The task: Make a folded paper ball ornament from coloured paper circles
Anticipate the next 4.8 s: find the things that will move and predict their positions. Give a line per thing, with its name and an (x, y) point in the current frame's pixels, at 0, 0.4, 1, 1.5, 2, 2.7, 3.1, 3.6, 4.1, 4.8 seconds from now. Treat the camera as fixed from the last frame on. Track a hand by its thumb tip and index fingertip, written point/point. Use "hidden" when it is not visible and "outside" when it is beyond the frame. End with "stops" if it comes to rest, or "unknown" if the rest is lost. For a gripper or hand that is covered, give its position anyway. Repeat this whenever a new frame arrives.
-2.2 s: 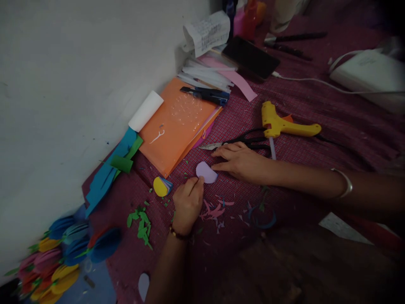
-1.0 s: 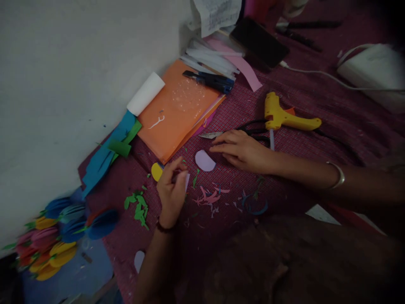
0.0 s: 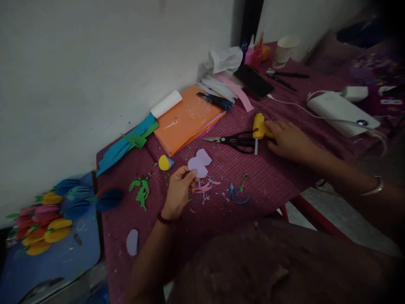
yellow hot glue gun: (262, 128) (290, 107) (222, 145) (223, 150) (225, 150) (263, 124) (269, 127) stops
lilac folded paper circle: (197, 167) (186, 170) (208, 174) (208, 175) (208, 174) (196, 159) (200, 158) (202, 157) stops
left hand: (198, 171)/(195, 174) (185, 172)/(185, 179) (205, 177)/(206, 177) (205, 177)/(206, 176) (205, 176)/(207, 176) (194, 162)/(187, 159) (197, 160)/(194, 159) (199, 159)/(196, 158) stops
right hand: (266, 140)/(264, 123) (278, 120)/(276, 110) (221, 152)/(212, 149) (224, 159)/(215, 153) (226, 158)/(217, 153) (262, 132)/(260, 116) (221, 154)/(214, 155) (223, 157)/(215, 157) stops

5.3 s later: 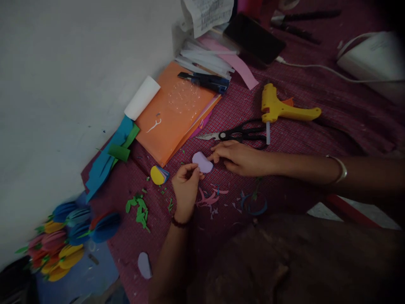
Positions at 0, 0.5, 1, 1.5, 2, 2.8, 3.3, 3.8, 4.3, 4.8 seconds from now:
left hand: (199, 167)/(198, 165) (191, 165)/(190, 161) (202, 166)/(206, 161) (213, 216)/(222, 214) (192, 237)/(198, 240) (203, 225)/(208, 224) (202, 226)/(210, 231) (210, 229)/(213, 232) (206, 229)/(211, 239) (209, 223)/(212, 236)
right hand: (227, 162)/(215, 165) (225, 163)/(210, 164) (222, 167)/(207, 169) (233, 211)/(233, 209) (214, 221)/(212, 223) (218, 223)/(221, 221) (224, 231)/(232, 239) (226, 233)/(235, 237) (224, 237)/(237, 240) (226, 207)/(214, 201)

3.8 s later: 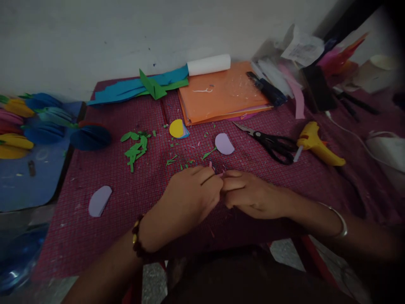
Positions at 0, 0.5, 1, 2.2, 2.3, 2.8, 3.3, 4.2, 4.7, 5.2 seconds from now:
left hand: (217, 188)/(215, 195) (211, 188)/(213, 197) (221, 182)/(215, 196) (240, 217)/(244, 225) (230, 205)/(232, 216) (223, 179)/(233, 176) (223, 185)/(228, 185) (216, 175)/(218, 183) (212, 167)/(218, 169) (210, 171)/(212, 171)
right hand: (229, 202)/(233, 212) (238, 195)/(244, 209) (249, 175)/(247, 161) (250, 176)/(246, 159) (252, 174)/(247, 159) (238, 172)/(247, 181) (231, 173)/(238, 181) (232, 173)/(222, 174) (235, 166)/(221, 166) (232, 175)/(211, 165)

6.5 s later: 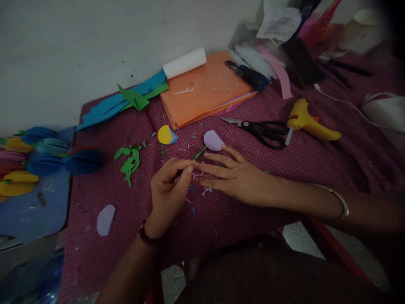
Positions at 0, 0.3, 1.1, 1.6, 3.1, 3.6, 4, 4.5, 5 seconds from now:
left hand: (189, 169)/(195, 165) (184, 166)/(192, 171) (210, 181)/(213, 180) (205, 189)/(211, 192) (202, 185)/(207, 191) (206, 182)/(212, 179) (208, 184)/(211, 186) (205, 186)/(211, 193) (214, 189)/(213, 193)
right hand: (217, 183)/(199, 181) (216, 186)/(200, 184) (216, 193)/(207, 192) (217, 202)/(209, 205) (220, 207)/(212, 217) (217, 196)/(218, 198) (218, 197)/(217, 198) (218, 200)/(216, 201) (234, 207)/(230, 219)

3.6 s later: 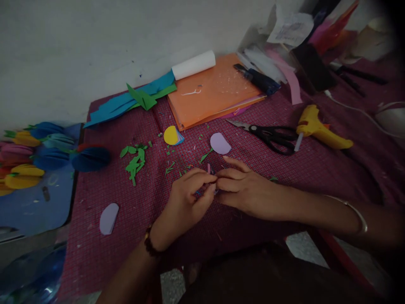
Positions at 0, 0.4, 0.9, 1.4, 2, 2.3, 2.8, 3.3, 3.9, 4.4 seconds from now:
left hand: (213, 185)/(219, 183) (214, 188)/(218, 190) (212, 190)/(218, 198) (221, 194)/(219, 197) (209, 184)/(212, 193) (222, 191)/(230, 185) (221, 196)/(226, 191) (207, 178)/(214, 174) (218, 181)/(223, 183) (209, 181)/(212, 188)
right hand: (222, 201)/(223, 203) (223, 201)/(222, 202) (223, 204)/(221, 206) (242, 213)/(237, 226) (255, 173)/(262, 178) (238, 172)/(245, 178) (233, 179)/(238, 182) (236, 172)/(243, 176) (230, 174)/(235, 182) (226, 175)/(212, 179)

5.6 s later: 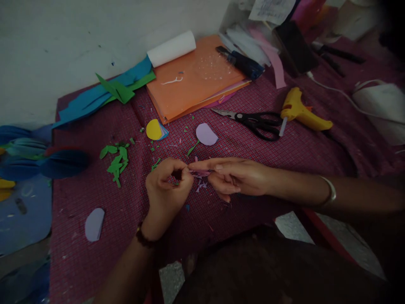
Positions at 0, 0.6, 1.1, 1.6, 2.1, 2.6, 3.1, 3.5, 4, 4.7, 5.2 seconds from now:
stack of folded paper circles with lilac top: (206, 134) (206, 134) (206, 135) (211, 133) (212, 148) (214, 153) (215, 156) (209, 158) (210, 154) (214, 162) (215, 161)
left hand: (183, 170)/(188, 175) (164, 154)/(172, 176) (201, 136)/(211, 129) (203, 135)/(205, 135) (212, 164)/(203, 143) (200, 167)/(207, 160) (208, 167)/(210, 157) (204, 164)/(207, 158) (204, 160)/(205, 159) (210, 162)/(205, 166) (211, 153)/(209, 155)
right hand: (213, 169)/(188, 169) (235, 115)/(243, 131) (226, 121)/(227, 127) (219, 140)/(216, 128) (222, 147)/(221, 146) (219, 152)/(214, 147) (219, 153)/(209, 154) (221, 158)/(205, 149) (216, 160)/(212, 151) (217, 153)/(219, 155) (221, 155)/(212, 149)

